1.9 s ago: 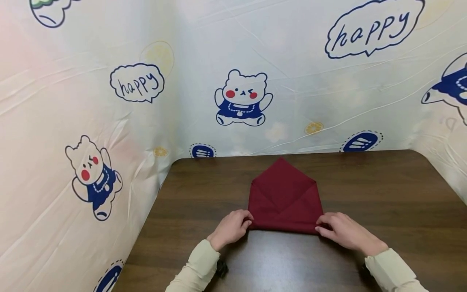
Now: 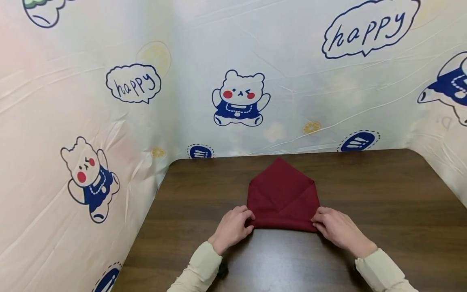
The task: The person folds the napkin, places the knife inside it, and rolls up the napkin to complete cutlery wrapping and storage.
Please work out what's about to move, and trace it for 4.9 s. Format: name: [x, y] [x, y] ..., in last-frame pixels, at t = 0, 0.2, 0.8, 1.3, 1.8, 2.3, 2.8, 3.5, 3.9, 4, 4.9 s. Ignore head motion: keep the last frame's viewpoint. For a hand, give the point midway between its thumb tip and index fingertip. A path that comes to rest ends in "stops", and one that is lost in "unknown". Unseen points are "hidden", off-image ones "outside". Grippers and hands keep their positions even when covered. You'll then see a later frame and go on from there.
left hand: [246, 225] [244, 226] [246, 223] [244, 220] [247, 220] [255, 228] [255, 227] [246, 227] [244, 225] [244, 225] [244, 219]

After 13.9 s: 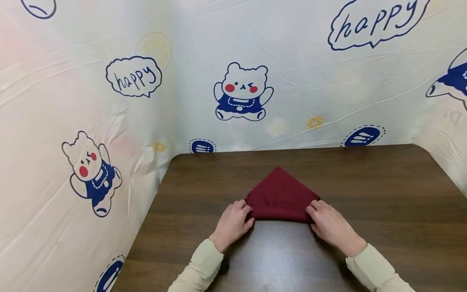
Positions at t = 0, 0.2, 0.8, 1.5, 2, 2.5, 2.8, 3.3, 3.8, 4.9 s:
left hand: [245, 216] [245, 216] [245, 215] [246, 215] [246, 216] [246, 211] [246, 209] stops
right hand: [306, 221] [306, 219] [307, 218] [305, 220] [306, 223] [305, 219] [306, 217] [306, 213] stops

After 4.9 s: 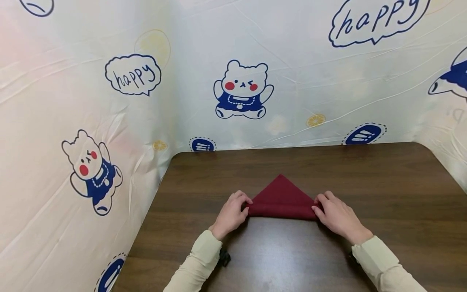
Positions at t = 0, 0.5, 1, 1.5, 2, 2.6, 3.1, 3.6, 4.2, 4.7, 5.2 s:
right hand: [309, 208] [307, 208] [307, 214] [308, 212] [307, 210] [307, 210] [307, 213] [307, 218] stops

